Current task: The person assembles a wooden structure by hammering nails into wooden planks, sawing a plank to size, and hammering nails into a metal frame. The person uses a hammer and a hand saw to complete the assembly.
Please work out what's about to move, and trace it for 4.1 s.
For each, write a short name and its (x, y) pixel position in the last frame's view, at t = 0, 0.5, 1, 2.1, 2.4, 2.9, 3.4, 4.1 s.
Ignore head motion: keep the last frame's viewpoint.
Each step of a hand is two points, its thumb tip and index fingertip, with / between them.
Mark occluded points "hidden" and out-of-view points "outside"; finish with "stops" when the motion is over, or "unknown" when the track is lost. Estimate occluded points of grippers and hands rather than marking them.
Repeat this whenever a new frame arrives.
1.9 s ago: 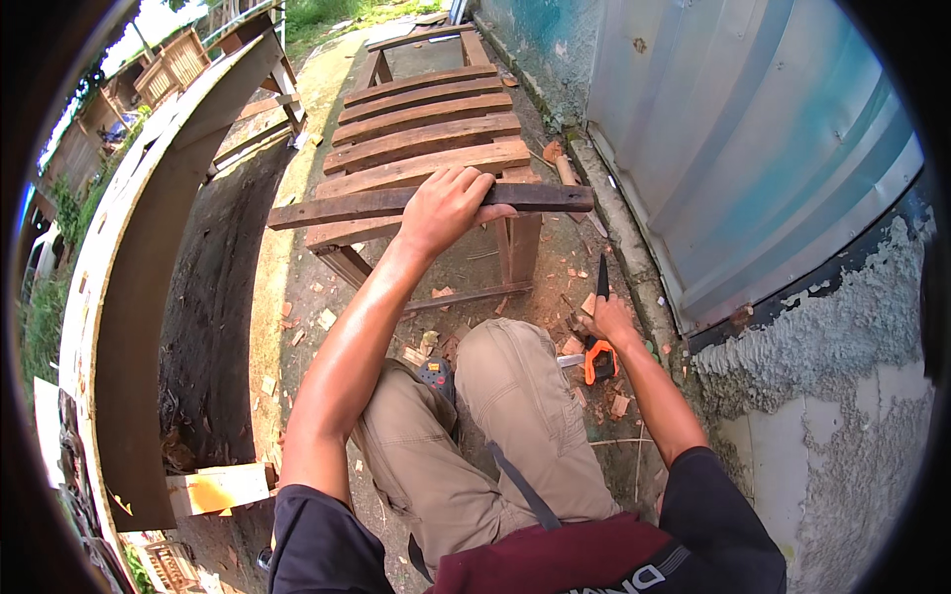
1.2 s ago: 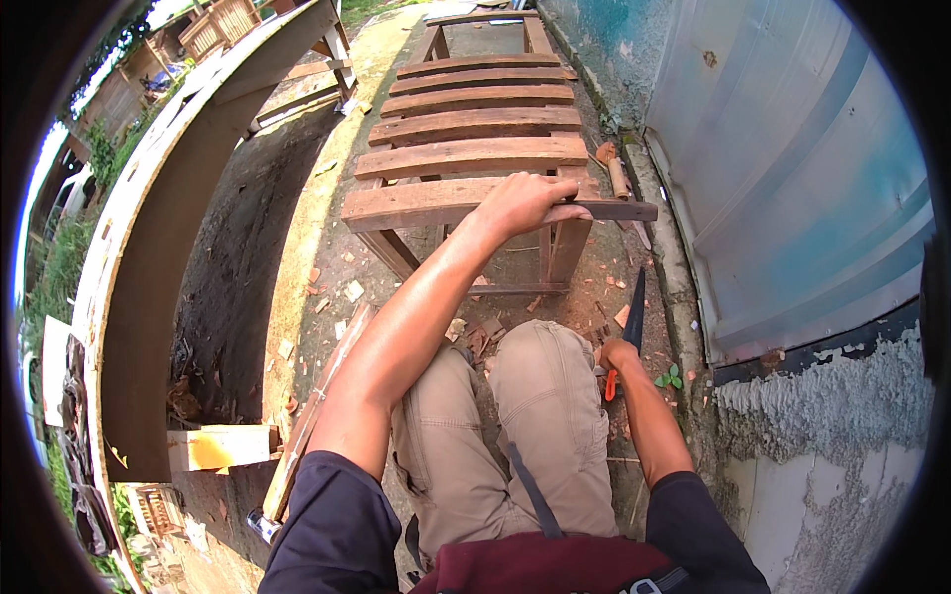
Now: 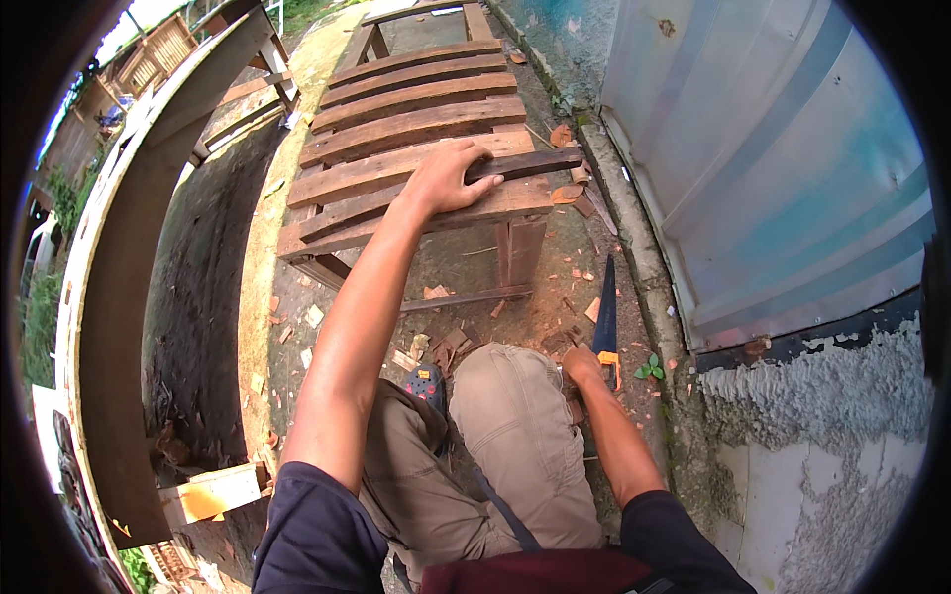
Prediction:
dark wooden slat: (443, 187) (420, 191) (419, 192) (415, 193) (417, 195) (412, 197) (385, 160) (408, 311)
claw hammer with wooden handle: hidden (566, 349) (616, 254) (519, 135) (513, 142) (516, 151) (567, 196) (497, 403)
left hand: (495, 172)/(481, 159) (473, 179)/(451, 158) (472, 178)/(455, 164) (471, 179)/(455, 166) (472, 178)/(456, 166) (476, 178)/(459, 166) (419, 128)/(418, 148) (430, 288)/(416, 284)
right hand: (568, 367)/(570, 366) (565, 367)/(573, 360) (602, 282)/(602, 276) (526, 153)/(555, 169) (523, 165)/(554, 181) (526, 177)/(559, 190) (572, 222)/(580, 260) (526, 432)/(571, 441)

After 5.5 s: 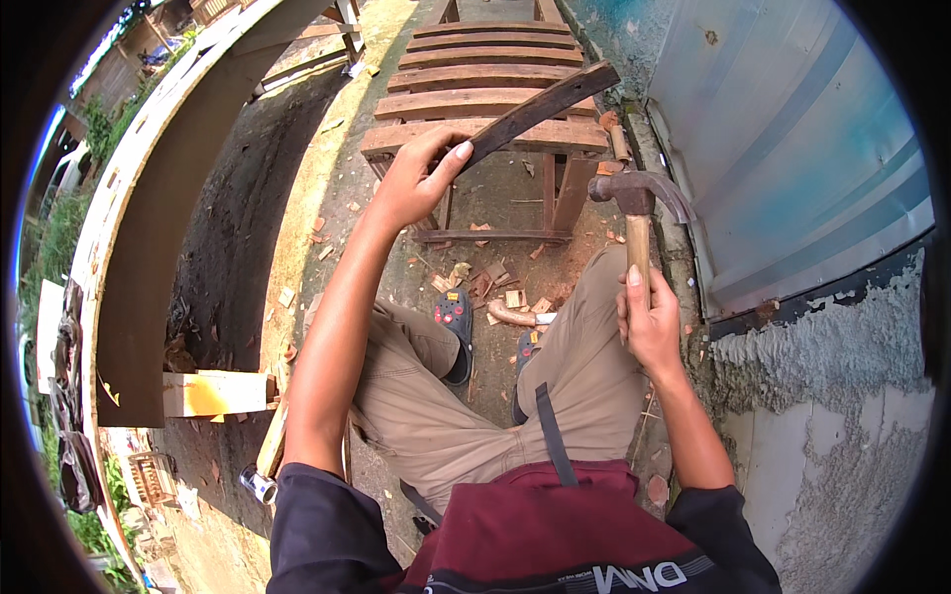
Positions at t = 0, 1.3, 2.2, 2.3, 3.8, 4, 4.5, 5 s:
dark wooden slat: (473, 148) (463, 303) (483, 284) stops
claw hammer with wooden handle: (637, 245) (524, 261) (514, 262) (512, 270) (478, 246) stops
small metal nail: hidden hidden (418, 261) (423, 269) (458, 300) (459, 290) (479, 294) (466, 280)
small metal nail: hidden hidden hidden hidden hidden (499, 210) (482, 296) (513, 303)
left hand: (465, 151)/(465, 147) (466, 292)/(450, 295) (417, 263)/(412, 267) (424, 267)/(419, 271) (456, 297)/(459, 300) (456, 287)/(460, 290) (475, 288)/(482, 294) (464, 277)/(467, 280)
right hand: (625, 269)/(619, 285) (538, 282)/(549, 297) (528, 278)/(544, 285) (530, 289)/(544, 294) (510, 224)/(515, 222) (500, 210)/(506, 208) (481, 297)/(489, 293) (517, 303)/(519, 307)

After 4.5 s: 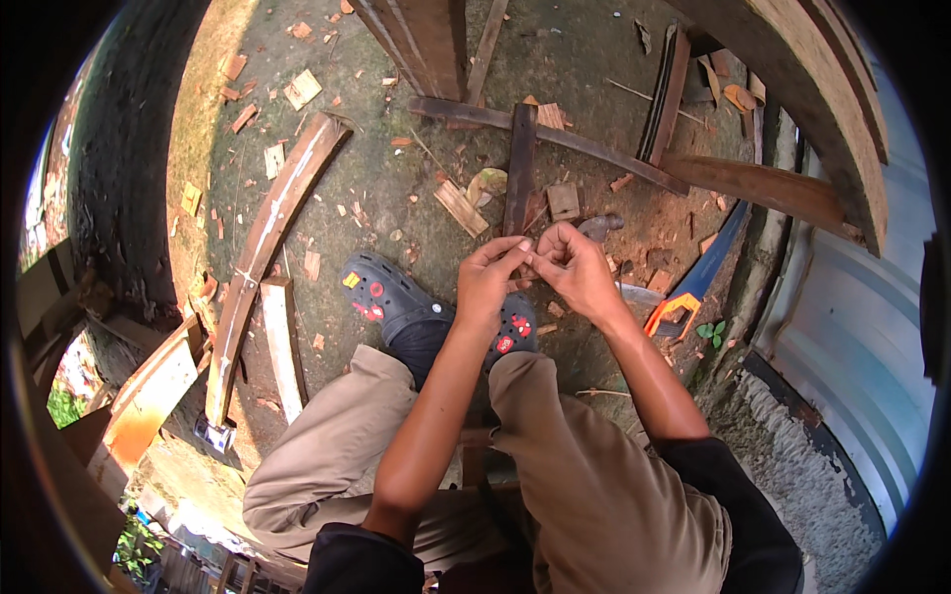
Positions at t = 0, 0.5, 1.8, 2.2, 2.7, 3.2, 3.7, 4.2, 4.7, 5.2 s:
claw hammer with wooden handle: (597, 232) (597, 232) (597, 232) (603, 257) (606, 255) (604, 267) (550, 260) (549, 261) (558, 263) (570, 255)
small metal nail: (525, 245) (504, 210) (518, 199) (523, 200) (515, 203) (521, 203) (515, 200) (516, 197) (520, 201) (528, 196)
small metal nail: (530, 254) (569, 259) (591, 256) hidden hidden hidden hidden hidden hidden hidden
left hand: (523, 239)/(527, 239) (505, 209)/(505, 204) (512, 202)/(508, 193) (514, 207)/(512, 196) (506, 211)/(507, 196) (512, 209)/(515, 196) stops
right hand: (530, 257)/(544, 252) (576, 266)/(575, 268) (589, 255)/(587, 260) (596, 260)/(605, 256) (589, 265)/(604, 255) (579, 270)/(586, 256) (539, 276)/(539, 249) (538, 275)/(541, 251) (544, 273)/(549, 247) (550, 272)/(556, 249)

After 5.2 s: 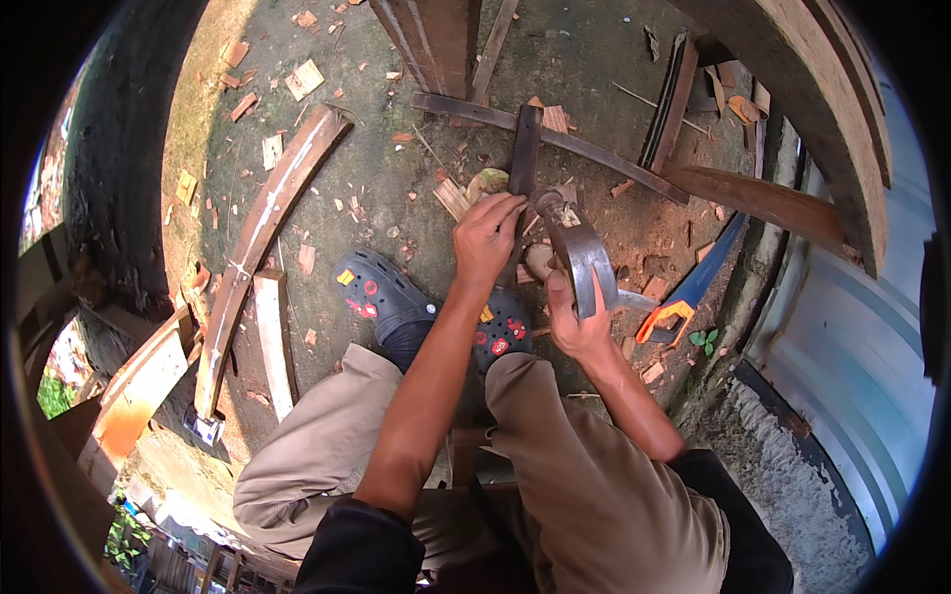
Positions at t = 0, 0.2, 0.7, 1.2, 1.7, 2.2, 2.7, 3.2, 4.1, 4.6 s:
claw hammer with wooden handle: (576, 273) (564, 268) (560, 260) (582, 268) (582, 285) (577, 280) (570, 280) (565, 270) stops
right hand: (546, 279)/(553, 256) (544, 277)/(552, 256) (540, 272)/(540, 257) (557, 272)/(558, 251) (569, 287)/(569, 276) (565, 280)/(567, 263) (556, 281)/(559, 264) (551, 272)/(548, 263) (539, 291)/(544, 260) (534, 290)/(545, 257)

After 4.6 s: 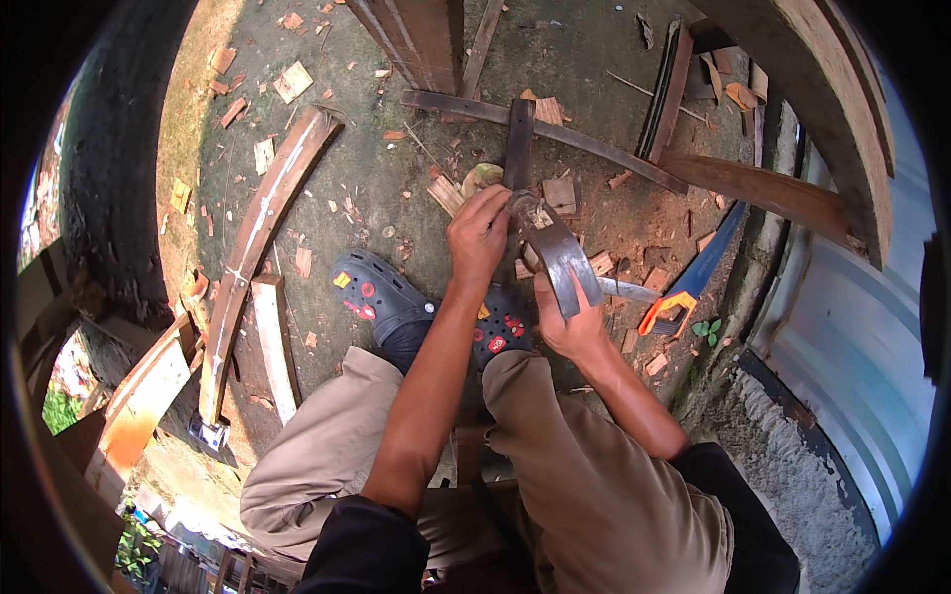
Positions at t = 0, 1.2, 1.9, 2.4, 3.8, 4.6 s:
claw hammer with wooden handle: (560, 269) (591, 261) (582, 265) (575, 263) (577, 260) (564, 260)
right hand: (534, 286)/(544, 252) (574, 262)/(578, 238) (562, 270)/(568, 256) (558, 268)/(560, 254) (572, 256)/(555, 257) (550, 273)/(546, 249)

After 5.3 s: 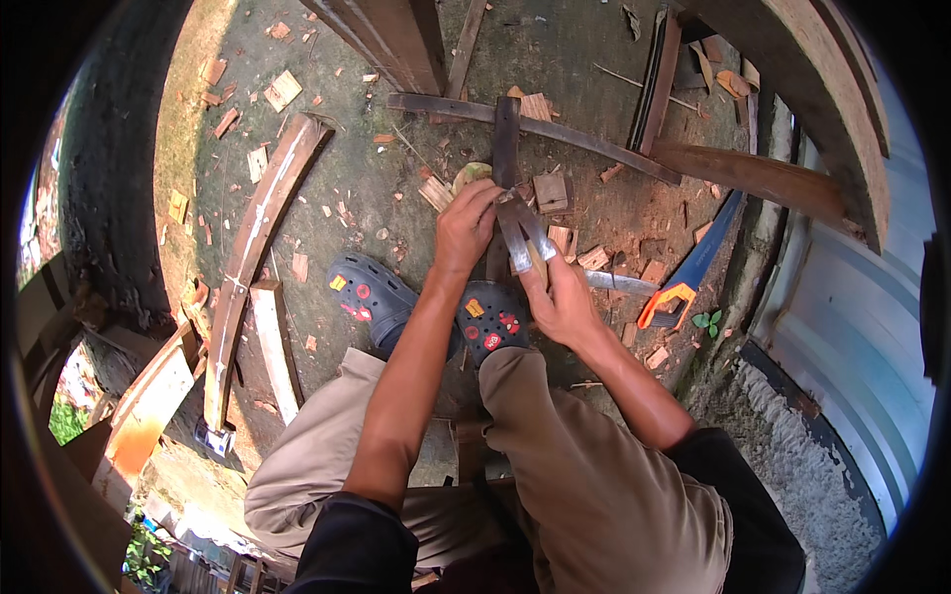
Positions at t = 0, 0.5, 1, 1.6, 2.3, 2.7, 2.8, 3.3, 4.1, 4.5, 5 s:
claw hammer with wooden handle: (533, 258) (565, 263) (565, 261) (576, 249) (566, 246) (568, 246) (567, 244) (575, 247) stops
small metal nail: (501, 195) (508, 198) hidden hidden (456, 207) (473, 204) (477, 206) (502, 194) (501, 208) (499, 207) (488, 185)
left hand: (493, 204)/(497, 189) (498, 204)/(499, 190) (430, 184)/(418, 191) (467, 190)/(467, 180) (452, 210)/(455, 203) (468, 207)/(465, 199) (473, 207)/(470, 199) (496, 195)/(492, 185) (497, 209)/(491, 202) (494, 212)/(495, 198) (483, 187)/(478, 180)
right hand: (529, 277)/(526, 250) (543, 281)/(544, 259) (556, 265)/(546, 268) (567, 250)/(555, 254) (560, 249)/(548, 257) (562, 246)/(547, 256) (562, 244)/(547, 255) (566, 246)/(555, 256) (573, 251)/(553, 259) stops

